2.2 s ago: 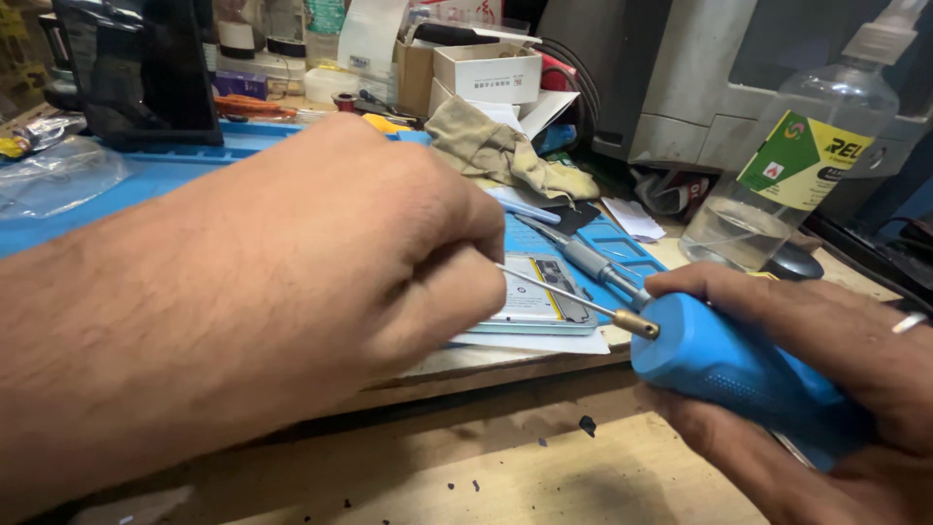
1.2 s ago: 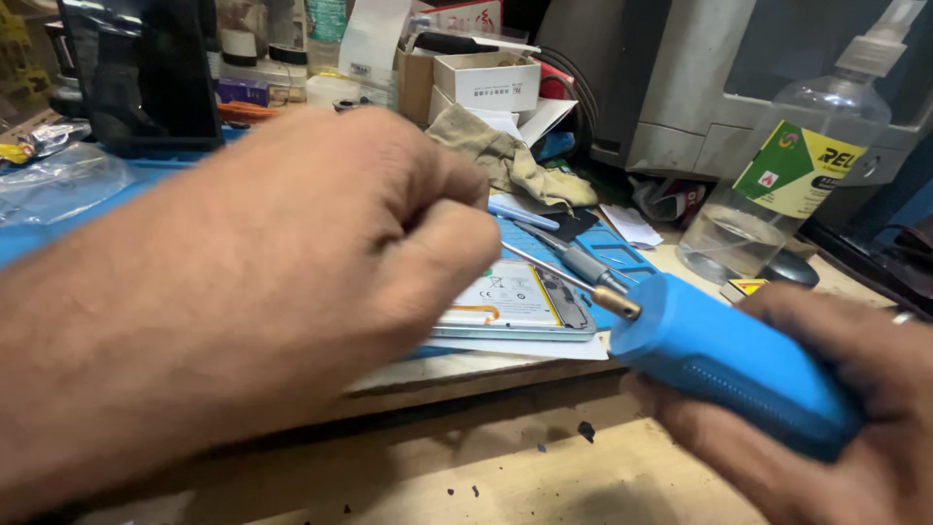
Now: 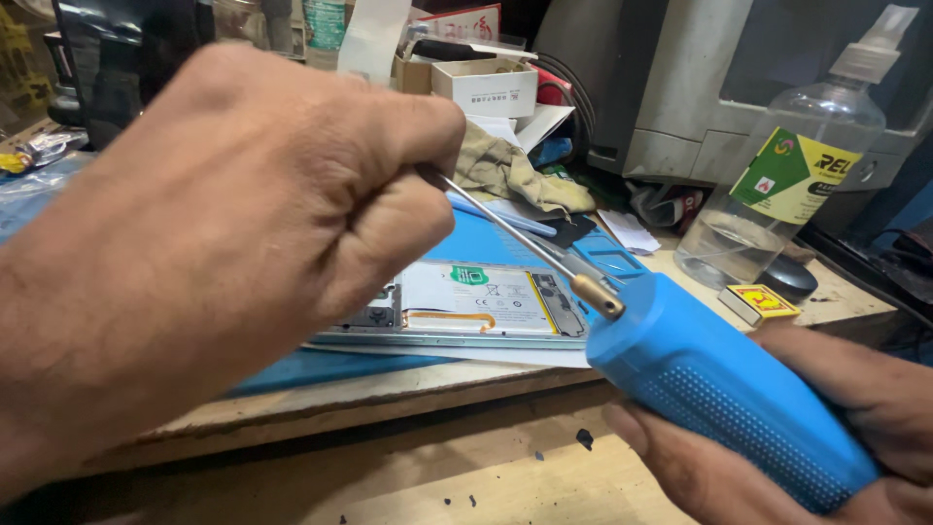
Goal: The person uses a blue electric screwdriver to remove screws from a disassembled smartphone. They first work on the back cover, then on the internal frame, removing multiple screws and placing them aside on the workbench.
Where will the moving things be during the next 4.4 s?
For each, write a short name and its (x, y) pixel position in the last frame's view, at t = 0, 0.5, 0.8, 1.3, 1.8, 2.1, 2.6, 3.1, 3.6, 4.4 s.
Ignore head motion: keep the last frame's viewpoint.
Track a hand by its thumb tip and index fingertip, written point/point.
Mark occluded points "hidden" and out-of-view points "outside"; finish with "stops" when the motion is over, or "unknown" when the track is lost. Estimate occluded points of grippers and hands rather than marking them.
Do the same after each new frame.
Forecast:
blue electric screwdriver: (717, 386) (725, 399) (724, 401) (701, 406) (838, 307) (769, 393) (748, 412) (729, 419) (734, 421) (726, 433)
left hand: (446, 190)/(400, 198) (444, 207)/(422, 220) (451, 214)/(388, 201) (424, 234)/(360, 229) (289, 74)/(304, 104) (355, 142)/(370, 184) (469, 201)/(478, 197) (460, 248)/(453, 235) (467, 225)/(484, 203) (482, 213)/(503, 215)
right hand: (719, 337)/(648, 372) (690, 457)/(683, 387) (711, 431)/(677, 405) (686, 429)/(666, 406) (713, 415)/(730, 383) (688, 425)/(729, 394) (730, 399)/(707, 390) (735, 392)/(679, 406) (732, 399)/(698, 406) (661, 456)/(688, 432)

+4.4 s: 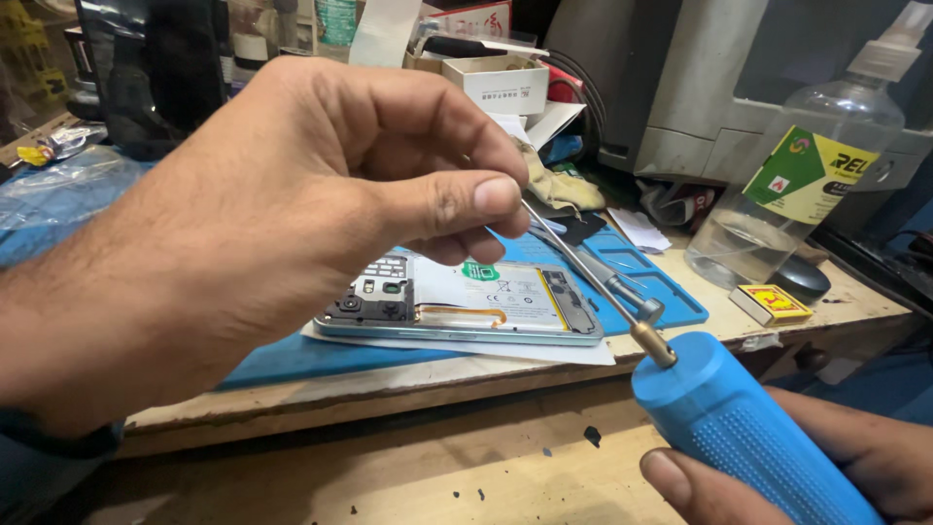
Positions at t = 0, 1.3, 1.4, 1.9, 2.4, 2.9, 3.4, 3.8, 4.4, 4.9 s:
blue electric screwdriver: (736, 426) (692, 445) (693, 444) (691, 446) (687, 454) (671, 455) (671, 449) (664, 452) (684, 457) (679, 411)
left hand: (506, 202)/(524, 205) (493, 243)/(509, 221) (489, 248)/(513, 233) (497, 259)/(480, 239) (493, 251)/(499, 247) (484, 267)/(462, 254) (477, 251)/(491, 254) (458, 247)/(467, 242) (465, 258)/(476, 244) (468, 250)/(487, 207)
right hand: (671, 447)/(698, 425) (632, 481)/(648, 373) (640, 481)/(649, 379) (625, 480)/(643, 389) (617, 476)/(650, 395) (603, 488)/(638, 383) (609, 484)/(642, 378) (600, 481)/(635, 373) (615, 481)/(643, 394) (662, 424)/(665, 360)

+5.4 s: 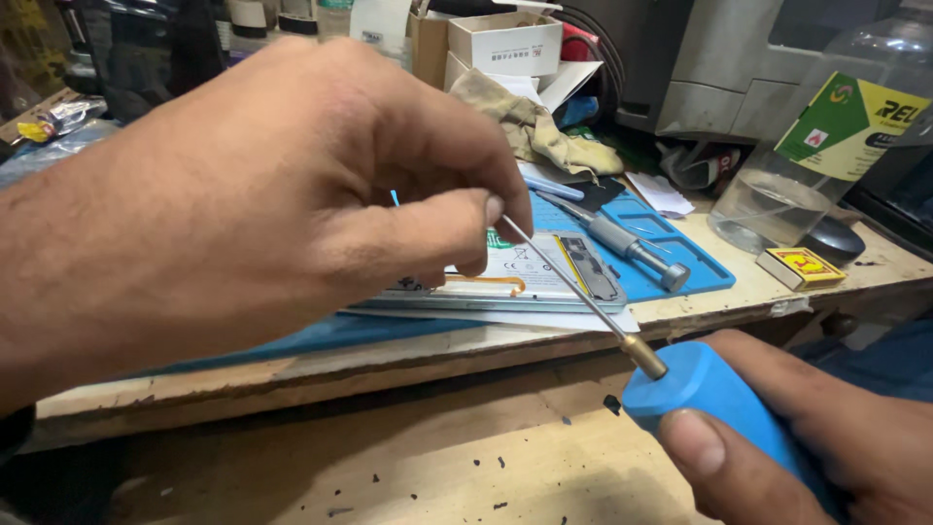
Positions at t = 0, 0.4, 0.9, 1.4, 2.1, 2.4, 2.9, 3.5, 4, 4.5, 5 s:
blue electric screwdriver: (714, 408) (728, 414) (741, 405) (721, 412) (724, 416) (729, 417) (754, 428) (746, 417) (729, 446) (693, 447) (712, 454)
left hand: (473, 217)/(495, 237) (493, 223)/(466, 248) (493, 192)/(471, 251) (501, 219)/(484, 241) (486, 217)/(458, 200) (484, 220)/(449, 207) (474, 223)/(418, 221) (478, 223)/(413, 228) (461, 271)/(381, 261) (469, 275)/(402, 280) (499, 283)/(514, 264)
right hand: (685, 425)/(686, 363) (679, 429)/(683, 369) (685, 427)/(695, 359) (671, 438)/(682, 375) (674, 419)/(680, 381) (692, 434)/(696, 396) (684, 450)/(698, 371) (710, 444)/(699, 413) (707, 441)/(692, 416) (738, 443)/(716, 418) (723, 449)/(712, 420)

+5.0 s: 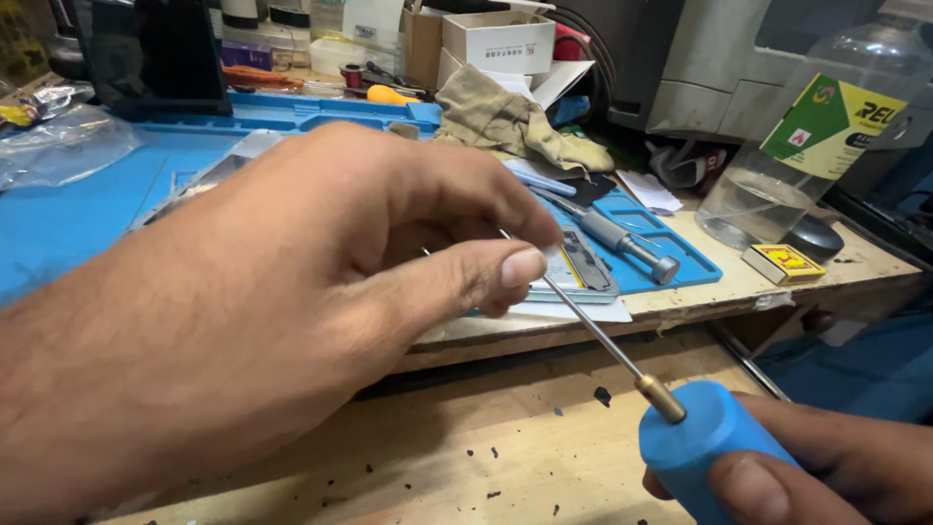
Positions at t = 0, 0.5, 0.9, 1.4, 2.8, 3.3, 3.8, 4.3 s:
blue electric screwdriver: (710, 445) (721, 462) (753, 443) (752, 442) (729, 442) (748, 429) (860, 365) (658, 400)
left hand: (520, 272)/(528, 256) (501, 303)/(490, 299) (478, 317)/(400, 340) (459, 309)/(397, 295) (430, 301)/(380, 284) (417, 306)/(368, 297) (304, 116)/(314, 133) (366, 212)/(346, 223)
right hand: (721, 439)/(709, 413) (738, 438)/(720, 408) (728, 424)/(718, 393) (739, 417)/(731, 386) (753, 430)/(736, 389) (737, 427)/(721, 385) (747, 428)/(735, 386) (656, 426)/(660, 383)

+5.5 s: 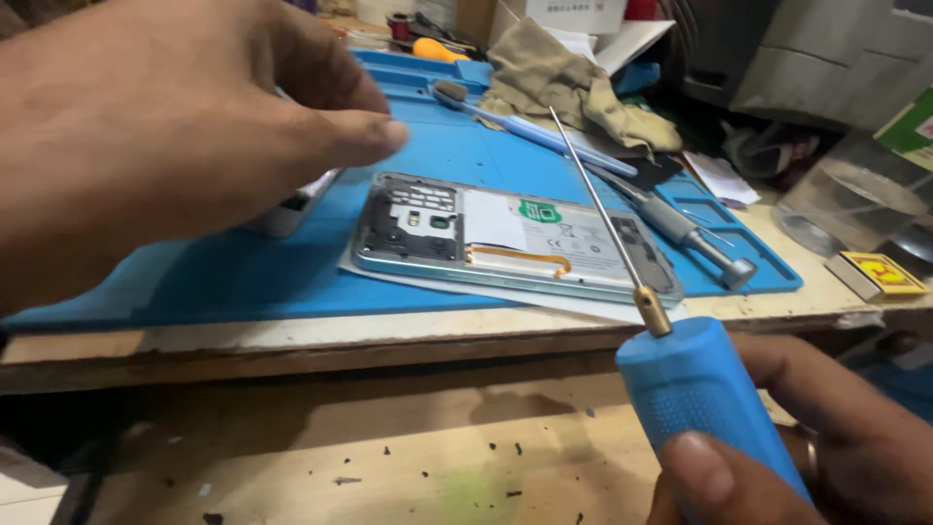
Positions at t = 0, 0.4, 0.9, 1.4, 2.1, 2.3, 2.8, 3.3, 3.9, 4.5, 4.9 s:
blue electric screwdriver: (700, 401) (807, 365) (818, 357) (670, 358) (516, 374) (517, 379) (598, 399) (660, 414) (548, 405) (552, 429) (588, 420)
left hand: (379, 146)/(342, 116) (389, 279)/(358, 78) (388, 278)/(365, 26) (380, 282)/(338, 43) (369, 281)/(321, 16) (376, 284)/(313, 47) (369, 283)/(290, 73) (381, 284)/(296, 77) (379, 289)/(297, 58) (381, 293)/(304, 64) (389, 277)/(366, 109)
right hand: (692, 440)/(700, 378) (874, 315)/(709, 329) (842, 337)/(710, 326) (667, 261)/(542, 328) (514, 247)/(381, 350) (538, 258)/(396, 352) (594, 280)/(460, 357) (647, 276)/(481, 348) (526, 249)/(375, 361) (542, 290)/(408, 393) (589, 302)/(446, 376)

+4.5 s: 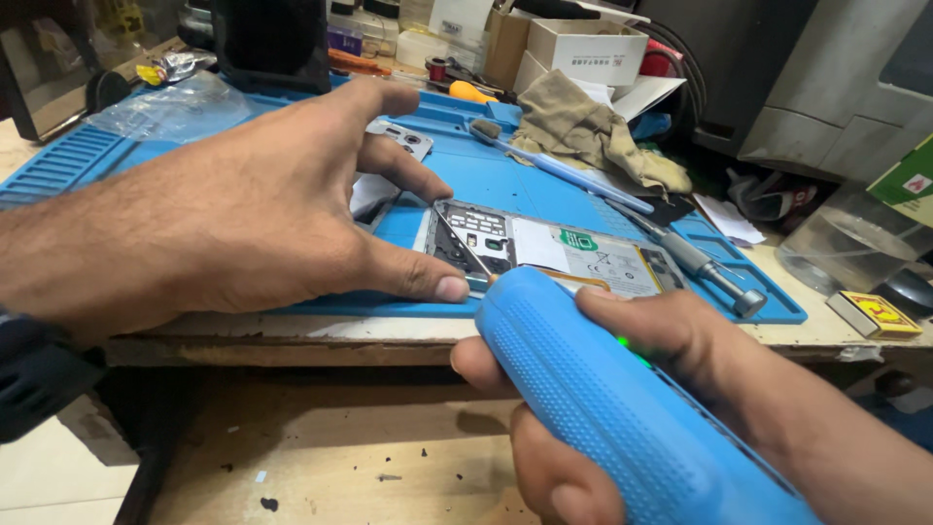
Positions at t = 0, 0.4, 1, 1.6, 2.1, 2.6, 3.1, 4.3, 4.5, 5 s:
blue electric screwdriver: (605, 394) (631, 390) (674, 389) (715, 361) (693, 396) (727, 390) (708, 405) (827, 432) (792, 415) (643, 364)
left hand: (451, 294)/(393, 108) (461, 280)/(441, 146) (411, 130)/(404, 162) (476, 103)/(491, 114) (493, 129)/(480, 160) (491, 134)/(475, 147) (526, 113)/(526, 166) (473, 269)/(462, 69) (472, 282)/(431, 93) (461, 277)/(413, 106)
right hand: (599, 288)/(486, 368) (634, 299)/(512, 358) (703, 339)/(575, 376) (746, 291)/(593, 332) (757, 329)/(643, 326) (781, 333)/(665, 321) (792, 352)/(678, 335) (822, 346)/(698, 345) (791, 335)/(668, 350) (645, 271)/(510, 334)

